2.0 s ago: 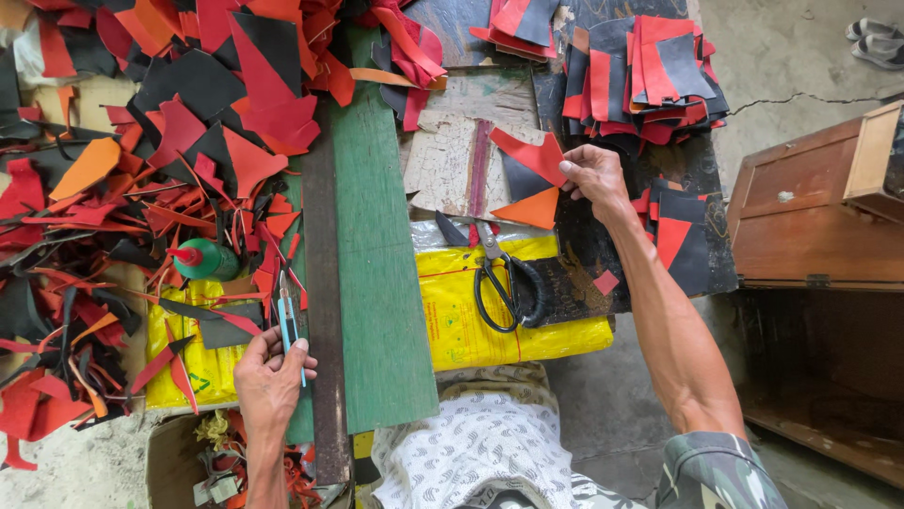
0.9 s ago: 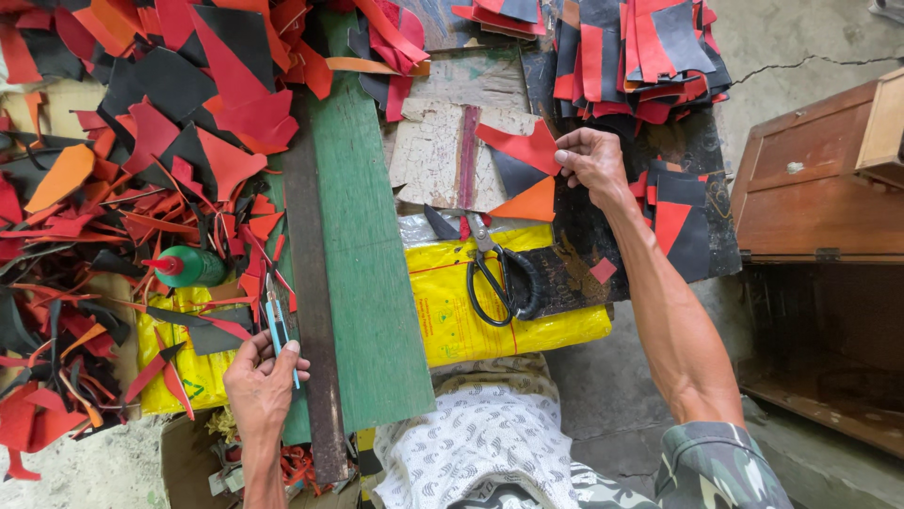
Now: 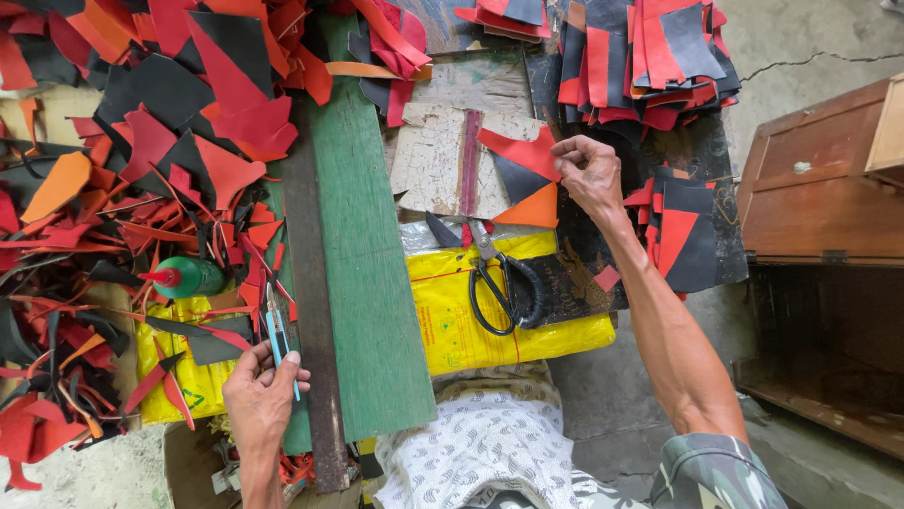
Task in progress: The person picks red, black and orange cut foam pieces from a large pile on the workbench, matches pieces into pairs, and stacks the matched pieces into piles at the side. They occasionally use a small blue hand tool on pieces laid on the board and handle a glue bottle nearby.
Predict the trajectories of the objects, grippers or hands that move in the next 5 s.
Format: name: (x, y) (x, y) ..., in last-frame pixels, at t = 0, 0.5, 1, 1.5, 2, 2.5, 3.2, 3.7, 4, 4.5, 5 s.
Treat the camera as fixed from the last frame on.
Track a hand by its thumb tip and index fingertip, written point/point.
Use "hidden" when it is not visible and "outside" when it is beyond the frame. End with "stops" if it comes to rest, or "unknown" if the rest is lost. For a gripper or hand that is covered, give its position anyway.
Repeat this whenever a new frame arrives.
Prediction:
blue utility knife: (278, 336) (455, 192) (488, 177) (490, 174) (491, 175) (490, 179) (488, 176) (484, 173) (322, 265) (296, 428) (304, 444)
red, black and orange patchwork piece: (523, 178) (524, 175) (526, 173) (526, 172) (527, 168) (525, 170) (526, 171) (523, 170) (523, 170) (522, 169) (466, 182)
long dark metal ruler: (312, 297) (312, 297) (312, 297) (312, 297) (312, 297) (312, 297) (312, 297) (312, 297) (312, 297) (326, 288) (338, 291)
left hand: (292, 354)/(283, 341) (469, 216)/(460, 206) (490, 203)/(487, 191) (492, 198)/(480, 169) (492, 196)/(482, 164) (490, 199)/(480, 165) (490, 203)/(479, 166) (488, 200)/(476, 169) (347, 276)/(342, 285) (329, 428)/(286, 429) (326, 443)/(311, 435)
right hand: (558, 162)/(555, 150) (550, 159)/(555, 143) (553, 158)/(555, 142) (559, 158)/(561, 154) (562, 154)/(551, 138) (550, 160)/(551, 139) (562, 159)/(549, 142) (532, 179)/(541, 136) (531, 179)/(543, 136) (534, 171)/(541, 132) (489, 185)/(493, 141)

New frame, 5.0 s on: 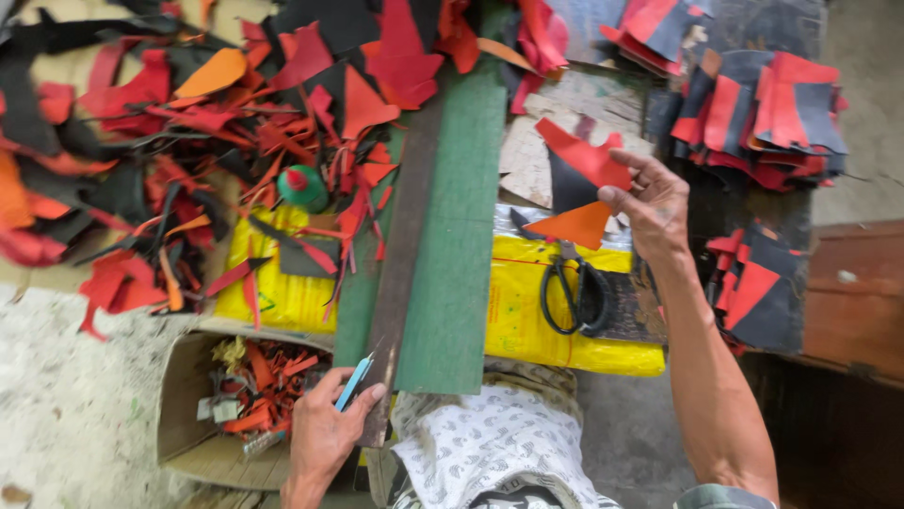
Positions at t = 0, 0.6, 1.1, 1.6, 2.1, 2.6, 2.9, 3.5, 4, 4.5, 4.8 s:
blue utility knife: (355, 382) (385, 384) (396, 383) (398, 383) (397, 381) (399, 381) (399, 381) (313, 396) (324, 382) (291, 351) (460, 202)
red, black and orange patchwork piece: (576, 184) (452, 195) (446, 195) (447, 196) (445, 194) (439, 196) (440, 195) (488, 190) (485, 200) (554, 169) (547, 171)
long dark metal ruler: (404, 254) (433, 256) (437, 245) (438, 241) (437, 244) (437, 242) (437, 241) (391, 261) (389, 258) (378, 234) (378, 234)
left hand: (376, 387)/(360, 376) (410, 399)/(416, 401) (421, 381)/(402, 424) (424, 380)/(407, 424) (424, 381)/(407, 422) (424, 382)/(410, 421) (425, 382)/(411, 420) (349, 406)/(350, 419) (357, 388)/(350, 409) (313, 342)/(303, 354) (490, 212)/(475, 216)
right hand: (600, 191)/(614, 153) (466, 200)/(466, 165) (471, 193)/(481, 161) (476, 187)/(484, 171) (476, 184)/(473, 165) (466, 200)/(458, 174) (458, 209)/(455, 170) (519, 203)/(528, 202) (504, 230)/(506, 181) (551, 189)/(552, 176) (553, 186)/(558, 167)

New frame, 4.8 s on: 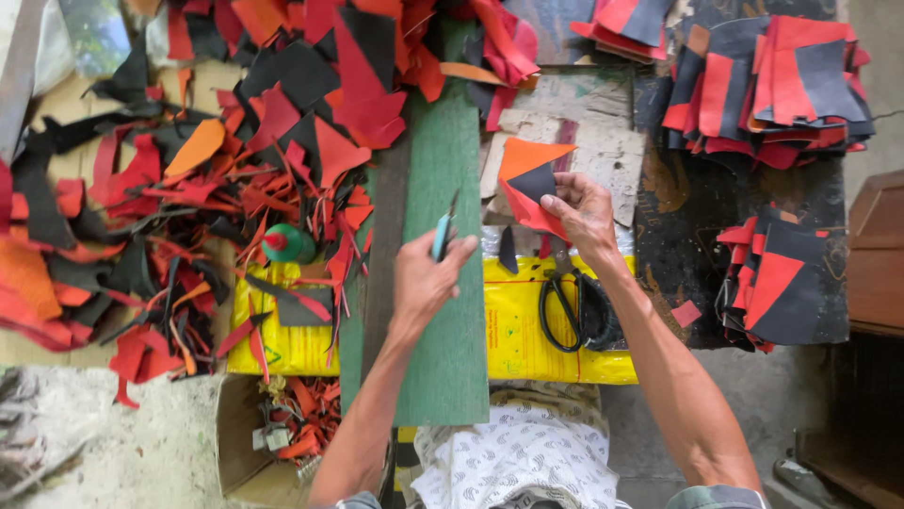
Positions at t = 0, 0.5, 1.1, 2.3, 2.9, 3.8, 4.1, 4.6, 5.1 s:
blue utility knife: (442, 233) (511, 164) (495, 171) (512, 156) (499, 170) (494, 167) (508, 172) (518, 186) (491, 166)
left hand: (473, 240)/(462, 243) (531, 190)/(514, 199) (518, 197)/(506, 204) (529, 182)/(510, 190) (505, 190)/(499, 185) (509, 190)/(504, 184) (507, 193)/(499, 187) (513, 214)/(504, 180) (505, 188)/(493, 170)
right hand: (542, 197)/(545, 176) (563, 193)/(569, 173) (565, 186)/(565, 168) (565, 186)/(555, 164) (564, 188)/(556, 162) (564, 186)/(554, 162) (544, 214)/(554, 164) (545, 225)/(556, 163) (546, 224)/(555, 162)

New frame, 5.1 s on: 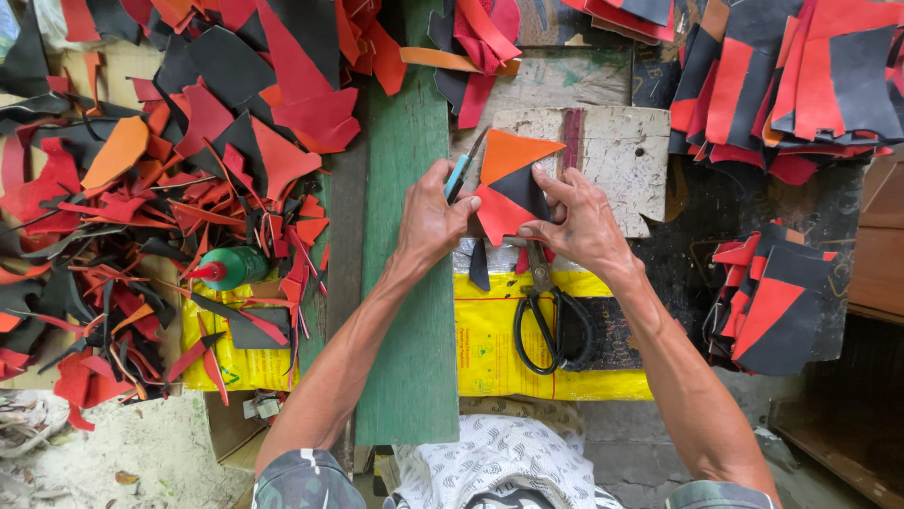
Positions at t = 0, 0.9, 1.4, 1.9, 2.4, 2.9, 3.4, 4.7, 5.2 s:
blue utility knife: (459, 173) (447, 192) (286, 404) (314, 446) (281, 473) (383, 439) stops
red, black and orange patchwork piece: (514, 187) (496, 228) (444, 227) (446, 222) (427, 240) (397, 225) (401, 223) (393, 231) (390, 233)
long dark metal ruler: (346, 269) (346, 269) (346, 269) (359, 288) (351, 322) (414, 272) stops
left hand: (475, 198)/(462, 176) (454, 202)/(444, 177) (309, 411)/(286, 409) (334, 448)/(312, 452) (314, 485)/(319, 482) (408, 436)/(405, 458) (407, 433)/(406, 458) (404, 432)/(388, 470) (405, 435)/(388, 474)
right hand: (521, 237)/(534, 167) (508, 217)/(503, 192) (471, 243)/(485, 216) (490, 223)/(481, 216) (459, 254)/(451, 227) (424, 232)/(430, 214) (430, 217)/(435, 209) (425, 241)/(379, 208) (400, 295)/(385, 208)

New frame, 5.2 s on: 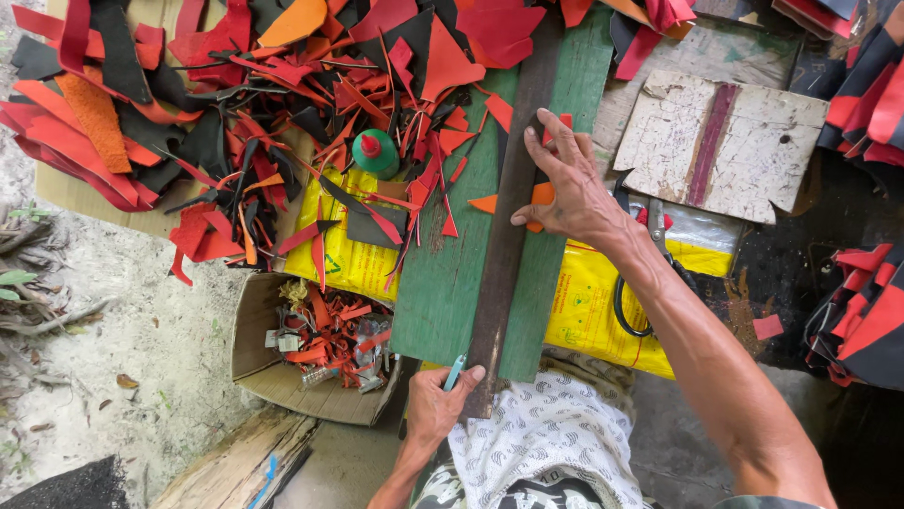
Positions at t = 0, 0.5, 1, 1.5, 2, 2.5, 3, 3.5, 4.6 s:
blue utility knife: (455, 372) (410, 364) (493, 162) (501, 135) (505, 131) (507, 128) (508, 135) (502, 177) (494, 227)
left hand: (480, 369)/(452, 404) (437, 360)/(434, 369) (501, 171)/(499, 148) (502, 139)/(503, 131) (507, 135)/(508, 124) (508, 131)/(511, 134) (506, 145)/(506, 144) (501, 190)/(501, 179) (491, 245)/(491, 224)

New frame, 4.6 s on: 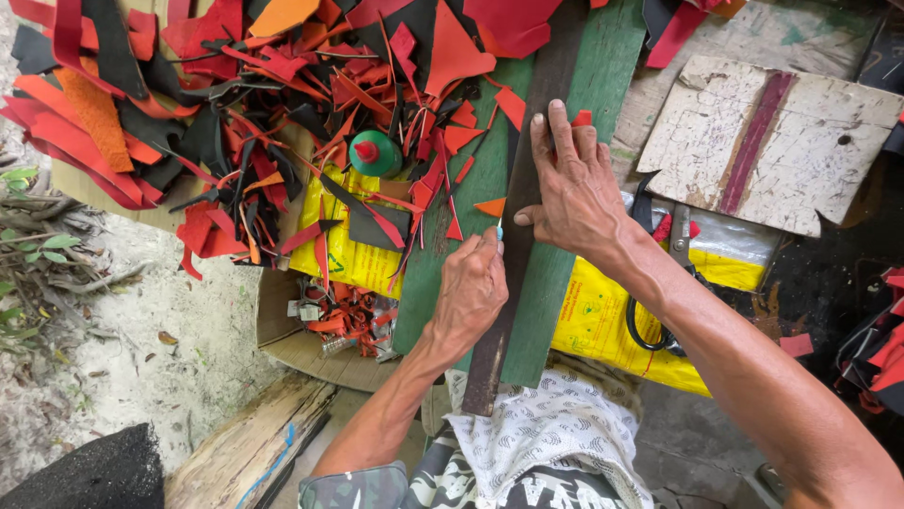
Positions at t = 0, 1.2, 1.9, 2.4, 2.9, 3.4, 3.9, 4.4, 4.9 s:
blue utility knife: (500, 233) (518, 128) (510, 174) (504, 200) (499, 230) (497, 242) (496, 248) (497, 245) (474, 215)
left hand: (496, 253)/(497, 229) (512, 136)/(516, 137) (506, 183)/(508, 172) (501, 213)/(503, 205) (495, 252)/(496, 232) (496, 259)/(495, 235) (496, 264)/(493, 239) (493, 268)/(493, 242) (488, 218)/(474, 190)

